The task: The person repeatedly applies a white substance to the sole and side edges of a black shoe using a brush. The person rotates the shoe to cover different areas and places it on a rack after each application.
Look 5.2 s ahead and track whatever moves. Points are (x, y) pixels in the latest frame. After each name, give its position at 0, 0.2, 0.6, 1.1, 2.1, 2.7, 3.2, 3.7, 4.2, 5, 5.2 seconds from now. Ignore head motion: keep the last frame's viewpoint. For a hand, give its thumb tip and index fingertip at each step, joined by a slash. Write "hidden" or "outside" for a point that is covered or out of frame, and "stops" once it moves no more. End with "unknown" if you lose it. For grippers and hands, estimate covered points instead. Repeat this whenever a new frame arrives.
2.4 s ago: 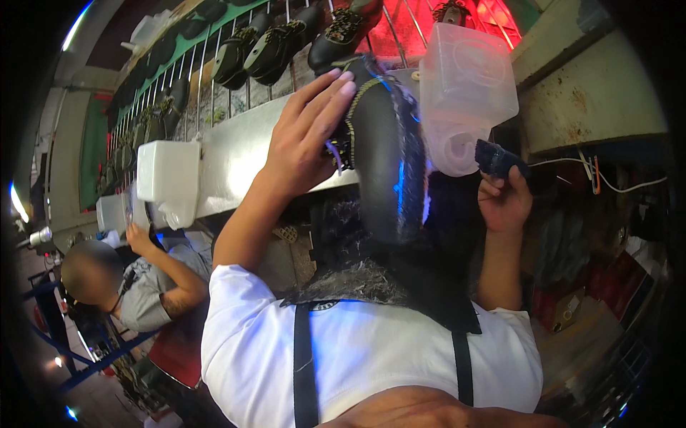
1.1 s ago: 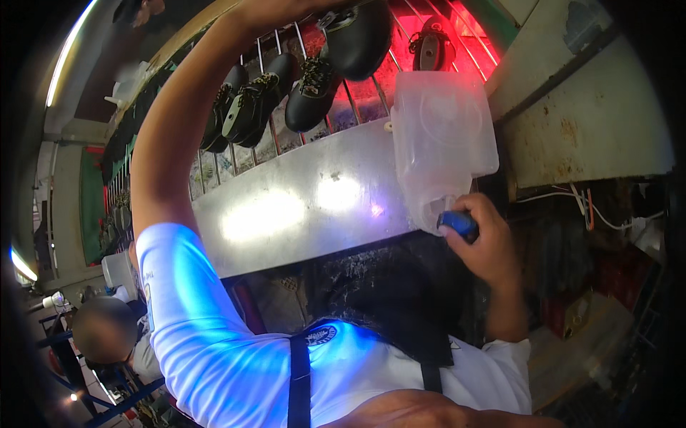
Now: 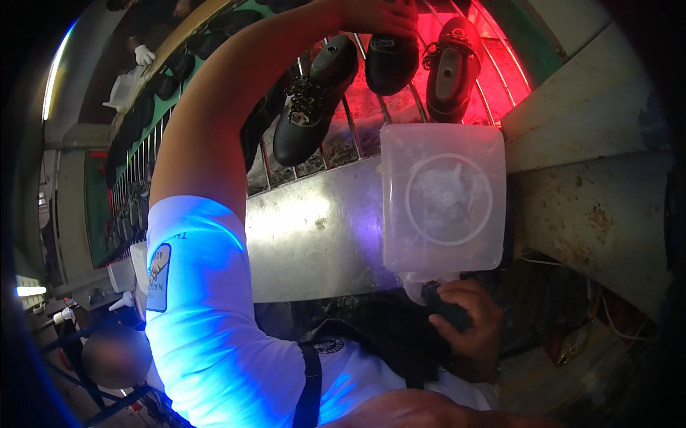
blue-green glue brush: (445, 305) (444, 305) (443, 305) (443, 295) (472, 288) (456, 274) (457, 268) (466, 265) (354, 260) (354, 350) (358, 307)
black shoe with yellow stitching: (391, 56) (391, 65) (399, 69) (387, 61) (387, 61) hidden hidden hidden hidden hidden hidden
black shoe with yellow stitching: (209, 133) (209, 133) (209, 133) (209, 133) (221, 130) (203, 243) (242, 204) (267, 290) (311, 294) stops
left hand: (391, 32)/(410, 35) (395, 42)/(414, 45) (390, 45)/(425, 49) (321, 174)/(332, 143) (232, 88)/(197, 70) (224, 286)/(183, 255) (291, 259)/(261, 231) (280, 315)/(261, 265) (316, 312)/(279, 332) (322, 333)/(283, 340) (325, 339)/(285, 340)
right hand: (429, 317)/(446, 295) (430, 317)/(446, 293) (428, 317)/(445, 292) (436, 304)/(441, 280) (477, 287)/(485, 276) (451, 272)/(466, 260) (452, 265)/(460, 255) (479, 266)/(479, 252) (373, 272)/(356, 260) (357, 349)/(350, 335) (363, 315)/(355, 301)

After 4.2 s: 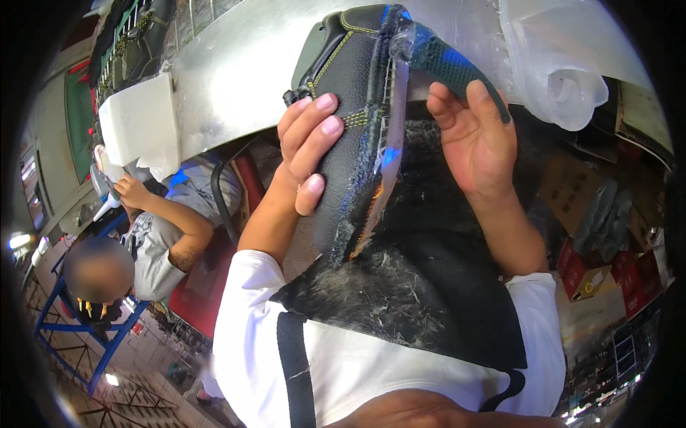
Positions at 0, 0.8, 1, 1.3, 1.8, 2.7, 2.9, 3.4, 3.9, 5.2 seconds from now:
blue-green glue brush: (452, 66) (468, 209) (470, 133) (476, 105) (485, 52) (465, 137) (467, 153) (483, 224) (499, 295) hidden
black shoe with yellow stitching: (359, 128) (365, 121) (361, 120) (365, 117) (362, 114) (356, 119) (361, 121) (383, 148) (410, 176) (568, 113)
left hand: (372, 150)/(318, 170) (379, 189)/(325, 188) (383, 200)/(330, 188) (382, 176)/(335, 193) (379, 185)/(334, 195) (373, 189)/(335, 184) (367, 176)/(347, 188) (369, 163)/(368, 177) (379, 135)/(390, 139) (432, 131)/outside
right hand: (485, 87)/(453, 68) (469, 210)/(465, 177) (476, 149)/(465, 121) (474, 116)/(466, 93) (471, 56)/(477, 36) (470, 153)/(455, 128) (474, 170)/(458, 143) (483, 240)/(483, 206) (515, 306)/(512, 267) unknown

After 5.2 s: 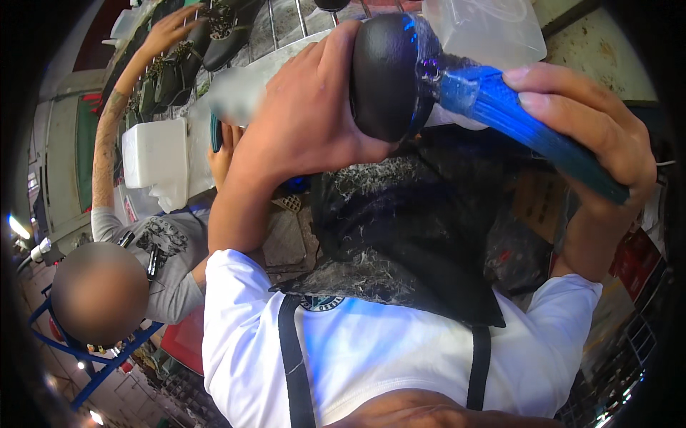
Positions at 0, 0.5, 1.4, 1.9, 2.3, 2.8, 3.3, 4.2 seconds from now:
blue-green glue brush: (525, 123) (473, 93) (474, 71) (433, 93) (463, 126) (498, 108) (506, 121) (472, 177)
black shoe with yellow stitching: (391, 77) (368, 64) (347, 77) (337, 86) (328, 74) (305, 62) (310, 71) (365, 139)
left hand: (380, 132)/(367, 24) (380, 109)/outside (368, 93)/outside (353, 94)/outside (330, 108)/(315, 38) (330, 120)/(276, 50) (318, 102)/(261, 44) (342, 119)/(337, 56)
right hand: (537, 142)/(526, 98) (488, 108)/(468, 77) (488, 85)/(470, 56) (441, 95)/(424, 73) (462, 140)/(458, 115) (496, 112)/(499, 98) (525, 112)/(516, 115) (485, 197)/(477, 153)

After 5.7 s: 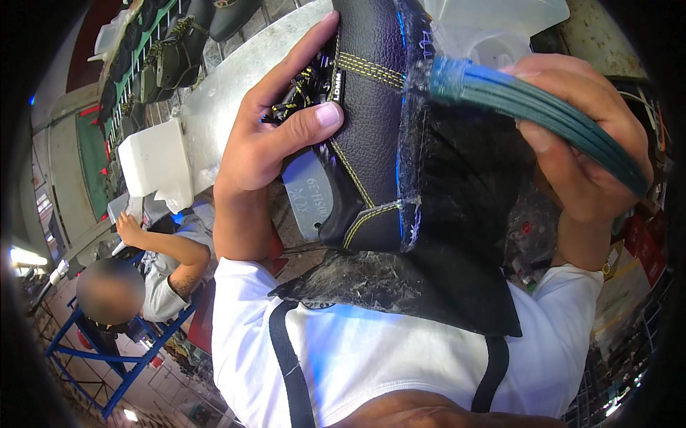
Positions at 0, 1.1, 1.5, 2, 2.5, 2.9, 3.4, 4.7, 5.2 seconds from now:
blue-green glue brush: (536, 107) (475, 187) (485, 195) (527, 177) (567, 105) (565, 67) (548, 98) (463, 105) (468, 125)
black shoe with yellow stitching: (370, 123) (337, 136) (336, 134) (342, 116) (325, 83) (315, 79) (322, 121) (328, 154) (325, 158)
left hand: (338, 116)/(332, 25) (302, 91)/(303, 11) (293, 68)/(302, 14) (283, 42)/(301, 14) (254, 39)/(291, 28) (266, 81)/(318, 73) (318, 137)/(367, 137) (342, 156)/(400, 177) (348, 156)/(401, 176)
right hand: (535, 128)/(530, 82) (483, 211)/(466, 168) (494, 222)/(479, 171) (558, 183)/(527, 139) (567, 161)/(531, 121) (565, 144)/(532, 105) (562, 125)/(546, 82) (477, 121)/(446, 95) (469, 143)/(451, 136)

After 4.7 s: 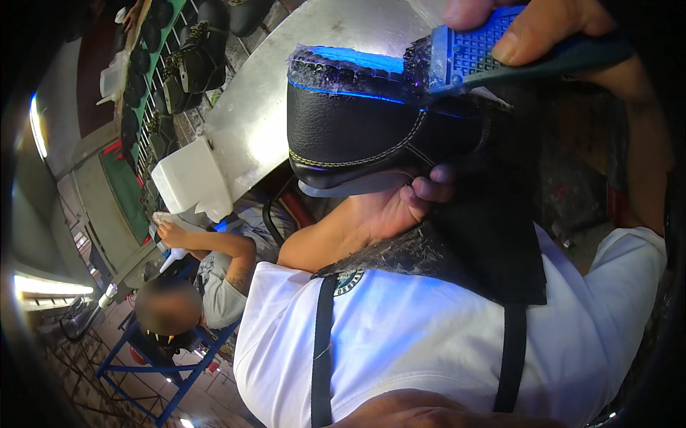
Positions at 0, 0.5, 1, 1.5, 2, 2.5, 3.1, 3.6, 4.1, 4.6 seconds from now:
blue-green glue brush: (514, 56) (521, 72) (490, 71) (500, 82) (512, 90) (551, 47) (577, 36) (562, 27) (549, 48) (526, 49)
black shoe with yellow stitching: (386, 123) (382, 128) (367, 139) (364, 140) (353, 143) (343, 139) (292, 155) (296, 154) (164, 170) (211, 112)
left hand: (399, 123)/(457, 135) (405, 122)/(459, 134) (401, 131)/(455, 146) (402, 136)/(439, 150) (385, 133)/(437, 159) (379, 135)/(417, 145) (373, 121)/(409, 128) (375, 124)/(415, 129) (227, 129)/(251, 77) (230, 116)/(214, 62)
right hand: (527, 68)/(502, 48) (524, 87)/(511, 82) (505, 86)/(484, 77) (519, 84)/(489, 81) (507, 66)/(471, 72) (568, 46)/(533, 37) (585, 52)/(580, 20) (570, 42)/(560, 11) (553, 59)/(555, 32) (529, 67)/(529, 40)

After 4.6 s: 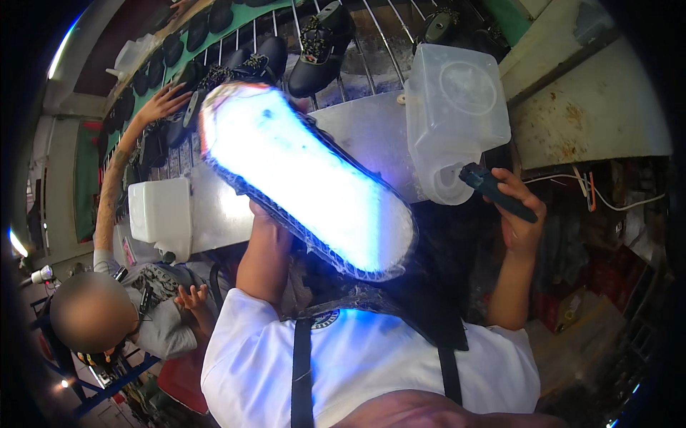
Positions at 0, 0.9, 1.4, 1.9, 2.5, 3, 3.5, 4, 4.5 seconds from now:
blue-green glue brush: (497, 193) (486, 211) (476, 208) (486, 191) (487, 184) (487, 187) (478, 177) stops
black shoe with yellow stitching: (305, 182) (391, 12) (388, 51) (367, 51) (367, 51) (367, 51) hidden hidden hidden
black shoe with yellow stitching: hidden hidden hidden (195, 109) (195, 109) (213, 99) (247, 154) (276, 133) (286, 181)
left hand: (278, 179)/(282, 124) outside (392, 36)/(409, 38) (358, 133)/(366, 104) (239, 54)/(237, 27) (228, 73)/(185, 51) (297, 187)/(286, 161) (327, 187)/(314, 158) (269, 166)/(328, 142)
right hand: (496, 204)/(502, 187) (485, 221)/(491, 214) (480, 216)/(481, 210) (482, 201)/(486, 180) (485, 190)/(489, 174) (488, 190)/(492, 177) (474, 174)/(482, 167) (478, 174)/(484, 168) (478, 184)/(475, 170)

